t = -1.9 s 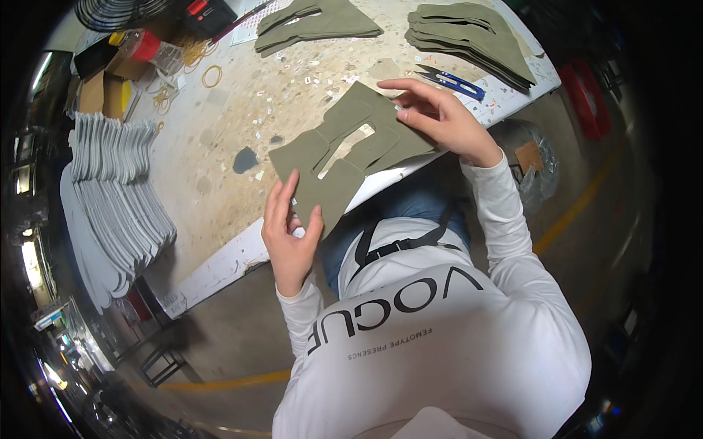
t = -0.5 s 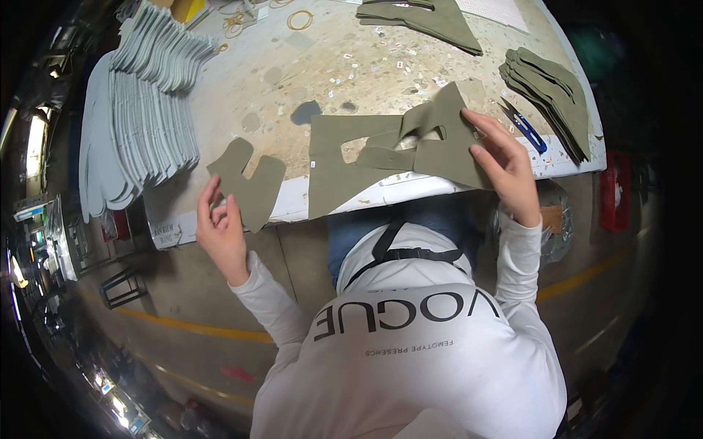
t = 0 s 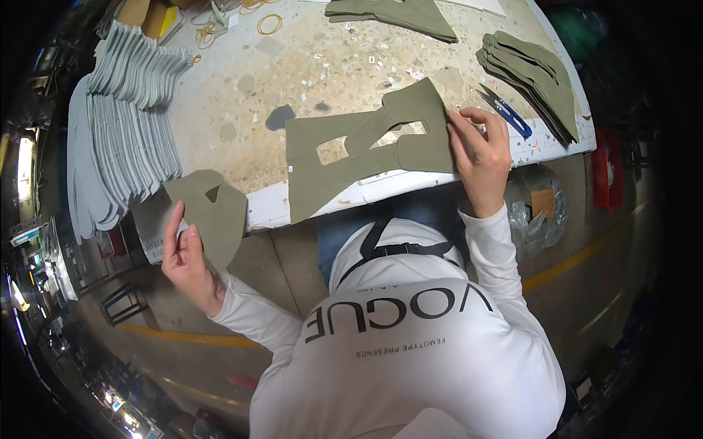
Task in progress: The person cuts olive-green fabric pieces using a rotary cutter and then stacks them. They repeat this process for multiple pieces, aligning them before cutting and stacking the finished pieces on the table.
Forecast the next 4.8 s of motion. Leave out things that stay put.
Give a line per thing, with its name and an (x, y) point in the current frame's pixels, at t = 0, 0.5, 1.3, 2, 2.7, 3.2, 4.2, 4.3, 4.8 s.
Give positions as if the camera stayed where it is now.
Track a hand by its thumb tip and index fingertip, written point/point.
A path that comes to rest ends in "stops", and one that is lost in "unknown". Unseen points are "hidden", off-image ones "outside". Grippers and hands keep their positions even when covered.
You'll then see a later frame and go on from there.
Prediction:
small olive U-shaped fabric piece: (211, 214) (231, 193) (242, 197) (314, 169) (290, 149) hidden hidden hidden hidden
small olive U-shaped fabric piece: (428, 126) (549, 141) (435, 128) (485, 118) hidden hidden hidden hidden hidden
large olive fabric piece with two long prongs: (316, 165) (316, 165) (316, 165) (342, 161) (352, 148) (345, 148) hidden hidden hidden
large olive fabric piece with two long prongs: (395, 134) (395, 134) (395, 134) (448, 120) (339, 130) (334, 131) (532, 80) (530, 77) hidden
thick stack of olive fabric pieces: (533, 79) (533, 79) (533, 79) (533, 79) (533, 79) (533, 79) (522, 80) (521, 77) (514, 74)
left hand: (193, 225)/(175, 204) (200, 203)/(189, 175) (221, 207)/(206, 172) (296, 179)/(277, 160) (301, 179)/(263, 142) (296, 162)/(285, 129) (297, 154)/(301, 138) (299, 154)/(302, 138) (306, 154)/(309, 140)
right hand: (452, 130)/(452, 113) (572, 140)/(568, 132) (465, 141)/(455, 120) (502, 117)/(492, 76) (303, 187)/(300, 149) (351, 141)/(325, 119) (550, 80)/(549, 88) (547, 76)/(551, 89) (537, 66)/(545, 59)

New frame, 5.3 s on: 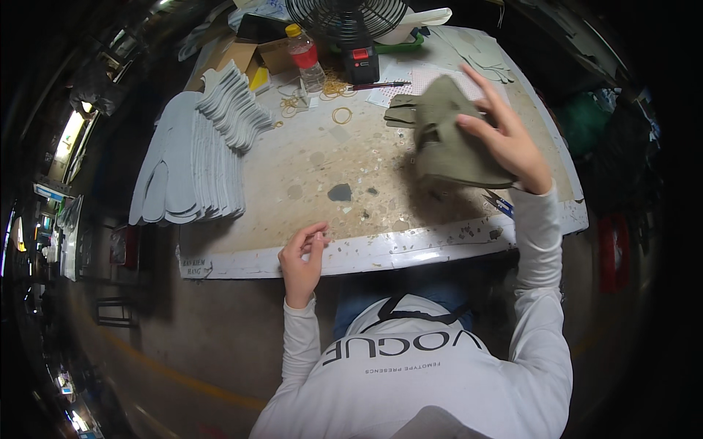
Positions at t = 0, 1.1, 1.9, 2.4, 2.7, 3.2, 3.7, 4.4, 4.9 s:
thick stack of olive fabric pieces: (456, 137) (401, 211) (401, 211) (401, 211) (401, 211) (401, 211) (405, 207) (385, 236) (386, 232)
thin pale green tie strip: hidden hidden (419, 107) (422, 158) (412, 159) (417, 151) hidden hidden (399, 290)
left hand: (318, 234)/(322, 226) (309, 103)/(301, 105) (351, 126)/(355, 137) (373, 147)/(376, 154) (366, 146)/(366, 150) (386, 148)/(391, 154) (391, 148)/(396, 153) (410, 192)/(413, 194) (363, 262)/(363, 233)
right hand: (460, 121)/(463, 67) (442, 184)/(439, 163) (448, 102)/(446, 126) (436, 145)/(445, 156) (485, 126)/(485, 131) (420, 163)/(436, 161) (431, 178)/(432, 151) (419, 253)/(410, 169) (412, 220)/(398, 156)

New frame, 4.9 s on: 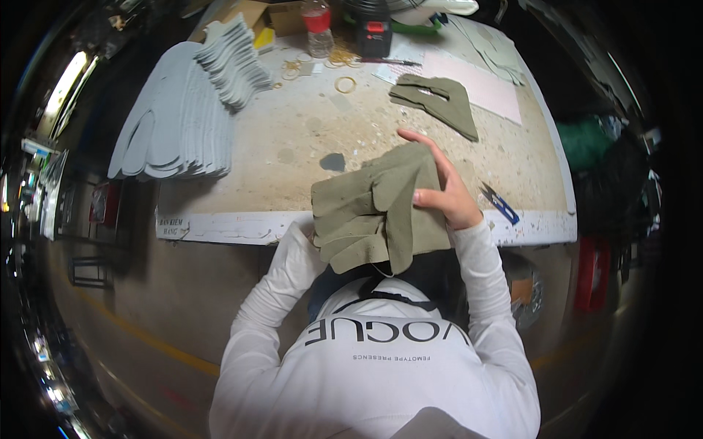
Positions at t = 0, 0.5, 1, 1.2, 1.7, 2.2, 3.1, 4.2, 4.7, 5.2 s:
thick stack of olive fabric pieces: (379, 209) (376, 210) (363, 202) (343, 202) (335, 233) (327, 248) (393, 204) (395, 215) (390, 202) (391, 199)
thin pale green tie strip: (382, 271) (386, 271) (390, 271) (373, 252) (334, 207) (342, 217) (352, 254) hidden hidden hidden
left hand: (348, 237)/(352, 207) (340, 217)/(363, 197) (364, 208)/(361, 181) (336, 215)/(335, 186) (300, 233)/(312, 207) (301, 214)/(324, 194) (372, 194)/(375, 179) (374, 229)/(380, 191) (383, 206)/(379, 185) (378, 183)/(376, 175)
right hand: (409, 199)/(402, 132) (392, 193)/(385, 141) (366, 198)/(368, 138) (357, 221)/(343, 145) (311, 264)/(279, 208) (358, 208)/(344, 201) (407, 186)/(397, 177) (399, 192)/(397, 176) (396, 184)/(392, 167) (413, 186)/(396, 167)

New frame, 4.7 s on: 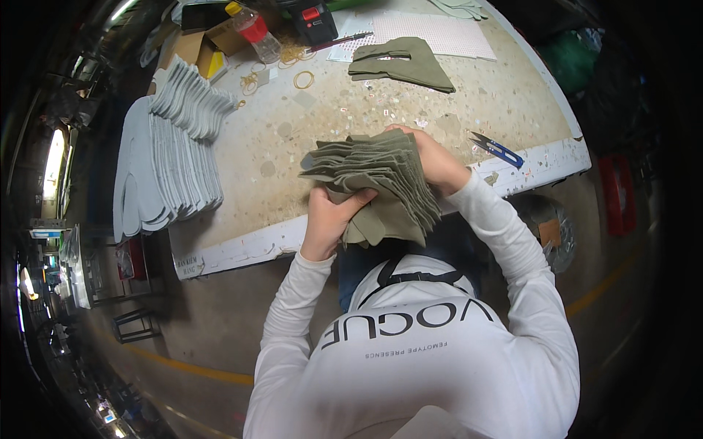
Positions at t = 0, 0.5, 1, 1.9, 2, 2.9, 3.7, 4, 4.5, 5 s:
thick stack of olive fabric pieces: (376, 184) (377, 180) (377, 184) (378, 176) (379, 176) (380, 189) (429, 164) (429, 164) (429, 164) (421, 157)
thin pale green tie strip: hidden hidden hidden hidden hidden (340, 180) (413, 126) (463, 123) (418, 133) (376, 136)
left hand: (372, 189)/(364, 169) (362, 168)/(359, 160) (353, 197)/(358, 174) (337, 185)/(325, 176) (342, 187)/(331, 182) (284, 148)/(289, 156) (401, 134)/(387, 135) (452, 138)/(439, 133) (432, 144)/(417, 140) (395, 139)/(377, 138)
right hand: (380, 163)/(372, 147) (399, 159)/(377, 144) (380, 180)/(373, 152) (374, 177)/(376, 141) (374, 177)/(376, 142) (379, 177)/(367, 165) (447, 126)/(472, 141) (458, 100)/(475, 126) (423, 126)/(432, 121) (429, 156)/(454, 148)

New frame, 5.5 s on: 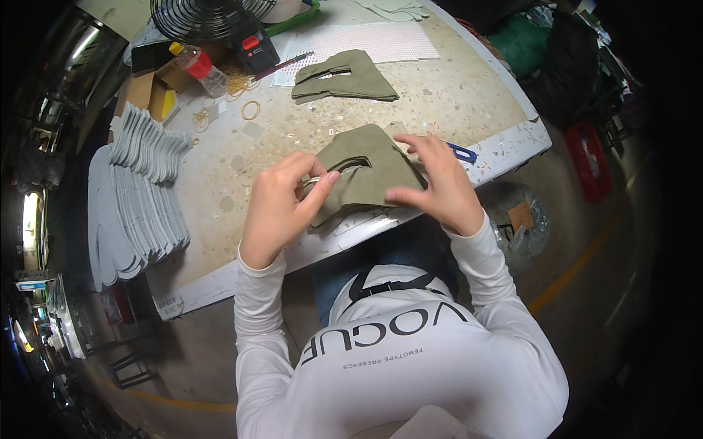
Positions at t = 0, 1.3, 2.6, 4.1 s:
thin pale green tie strip: (312, 181) (323, 147) (381, 139) (383, 147)
left hand: (334, 177)/(319, 182) (315, 143)/(311, 150) (373, 141)/(379, 156) (364, 138)/(355, 160)
right hand: (392, 187)/(402, 140) (407, 152)/(416, 151) (394, 96)/(374, 116) (403, 108)/(408, 135)

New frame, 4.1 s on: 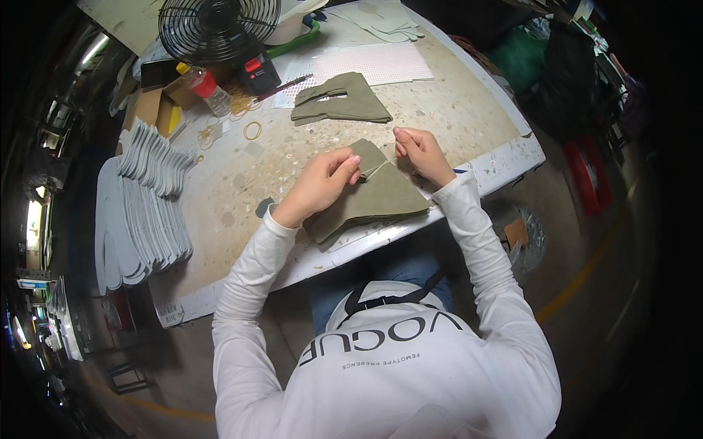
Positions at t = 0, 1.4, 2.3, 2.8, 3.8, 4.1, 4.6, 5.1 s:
thick stack of olive fabric pieces: (371, 195) (371, 195) (371, 195) (380, 183) (503, 125) stops
thin pale green tie strip: (377, 168) (380, 150) (391, 155) (376, 164) (533, 133) stops
brown cardboard tag: (515, 233) (515, 233) (515, 233) (515, 233) (515, 233) (516, 230) (498, 247) (510, 254)
left hand: (357, 159)/(349, 180) (378, 152)/(383, 167) (374, 157)/(368, 164) (352, 194)/(349, 180) (306, 213)/(311, 212) stops
right hand: (396, 129)/(401, 155) (393, 165)/(384, 149) (407, 142)/(407, 146) (395, 151)/(405, 156) (532, 155)/(536, 154) (524, 222)/(529, 220) (500, 255)/(500, 250) (510, 255)/(516, 249)

